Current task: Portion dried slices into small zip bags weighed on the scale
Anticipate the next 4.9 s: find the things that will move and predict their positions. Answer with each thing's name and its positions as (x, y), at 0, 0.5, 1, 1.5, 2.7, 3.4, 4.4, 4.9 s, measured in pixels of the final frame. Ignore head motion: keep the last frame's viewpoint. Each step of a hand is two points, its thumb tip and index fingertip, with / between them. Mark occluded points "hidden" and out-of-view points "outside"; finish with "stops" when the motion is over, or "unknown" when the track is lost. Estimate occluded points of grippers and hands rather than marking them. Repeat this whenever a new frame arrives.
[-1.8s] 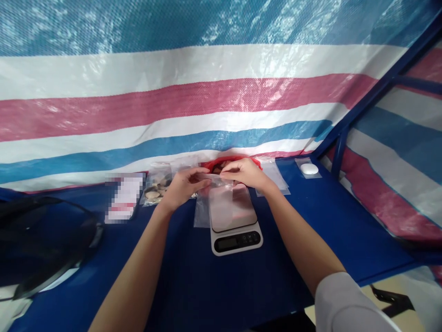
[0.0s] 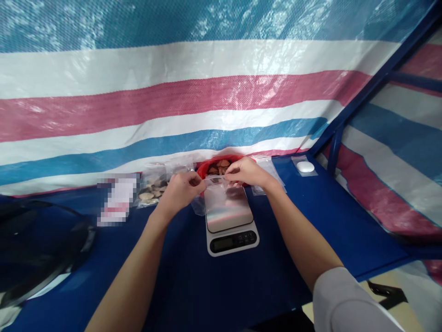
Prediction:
small clear zip bag: (211, 196) (217, 189) (217, 187) (218, 187) (210, 187) (198, 186) (208, 187) (208, 192)
left hand: (207, 181)/(202, 189) (230, 192)/(216, 165) (230, 192)/(214, 163) (228, 191)/(216, 167) (221, 185)/(212, 168) (211, 180)/(201, 164) (220, 186)/(212, 167) (225, 190)/(213, 165)
right hand: (226, 179)/(227, 183) (225, 178)/(229, 183) (224, 179)/(225, 183) (220, 175)/(219, 176) (229, 169)/(225, 168) (220, 180)/(221, 182) (221, 174)/(217, 172) (211, 179)/(207, 180)

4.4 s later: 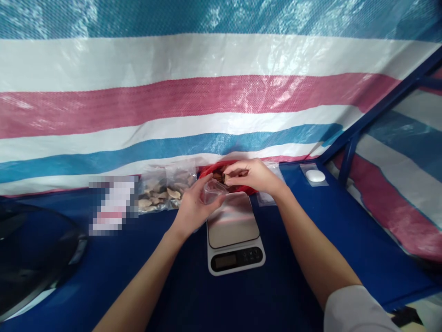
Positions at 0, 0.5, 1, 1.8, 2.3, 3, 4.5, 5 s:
small clear zip bag: (211, 196) (211, 202) (206, 199) (194, 198) (194, 198) (196, 197) (203, 198) (204, 204)
pinch of dried slices: hidden hidden hidden hidden hidden (220, 187) (228, 173) hidden
left hand: (225, 196)/(217, 175) (230, 200)/(218, 172) (222, 194)/(213, 173) (208, 184)/(197, 169) (207, 184)/(196, 169) (208, 184)/(198, 169) (217, 191)/(210, 174) (222, 196)/(213, 172)
right hand: (226, 183)/(222, 180) (216, 188)/(211, 188) (217, 187)/(212, 182) (218, 186)/(215, 186) (215, 187)/(213, 186) (217, 187)/(214, 187) (220, 180)/(217, 179) unknown

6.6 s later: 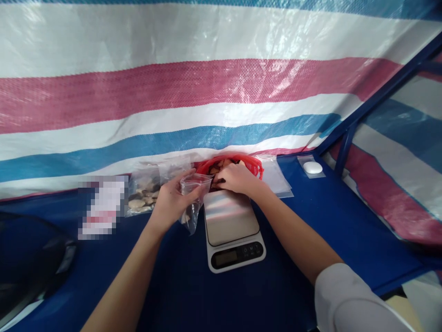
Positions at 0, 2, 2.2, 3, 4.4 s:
small clear zip bag: (193, 200) (202, 200) (203, 199) (205, 192) (205, 192)
left hand: (206, 186)/(197, 172) (221, 193)/(217, 179) (220, 193)/(216, 179) (220, 182)/(216, 176) (219, 188)/(217, 181)

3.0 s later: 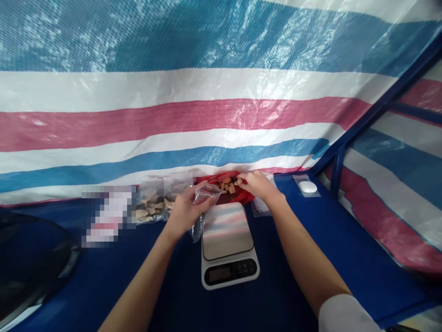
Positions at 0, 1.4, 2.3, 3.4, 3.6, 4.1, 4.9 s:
small clear zip bag: (204, 205) (204, 206) (203, 212) (199, 210) (203, 210) (220, 216) (229, 221)
pinch of dried slices: hidden (232, 184) (213, 197) hidden hidden hidden hidden
left hand: (218, 196)/(216, 191) (217, 202)/(216, 195) (218, 208)/(215, 194) (217, 207)/(211, 184) (220, 210)/(213, 183) (218, 225)/(214, 200) (213, 235)/(214, 215)
right hand: (241, 183)/(238, 185) (232, 187)/(228, 183) (211, 203)/(201, 195) (204, 205)/(202, 202) (208, 205)/(206, 207) (238, 213)/(235, 209) (255, 215)/(251, 212)

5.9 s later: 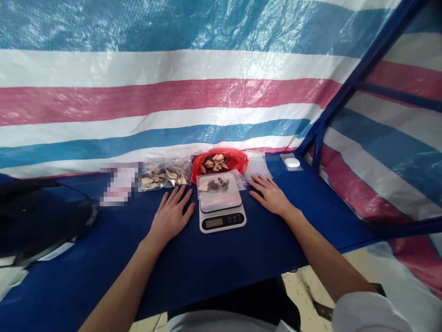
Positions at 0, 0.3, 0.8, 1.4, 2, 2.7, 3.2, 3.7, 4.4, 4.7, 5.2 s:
left hand: (193, 204)/(193, 190) (193, 204)/(193, 190) (193, 204)/(193, 191) (204, 191)/(207, 181) (209, 193)/(213, 185) (222, 165)/(225, 163) (218, 170)/(217, 172) (214, 167)/(213, 172) (214, 165)/(214, 168) (212, 166)/(213, 170) (211, 167)/(209, 171)

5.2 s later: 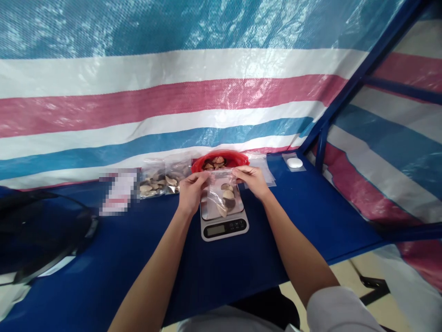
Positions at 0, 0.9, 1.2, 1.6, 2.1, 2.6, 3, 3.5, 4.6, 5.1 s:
left hand: (210, 173)/(209, 177) (216, 175)/(214, 175) (216, 175)/(215, 178) (213, 174)/(211, 175) (213, 175)/(211, 175) (220, 173)/(219, 174) (226, 173)/(224, 174) (225, 176)/(223, 178) (223, 178)/(221, 179) (216, 175)/(213, 175)

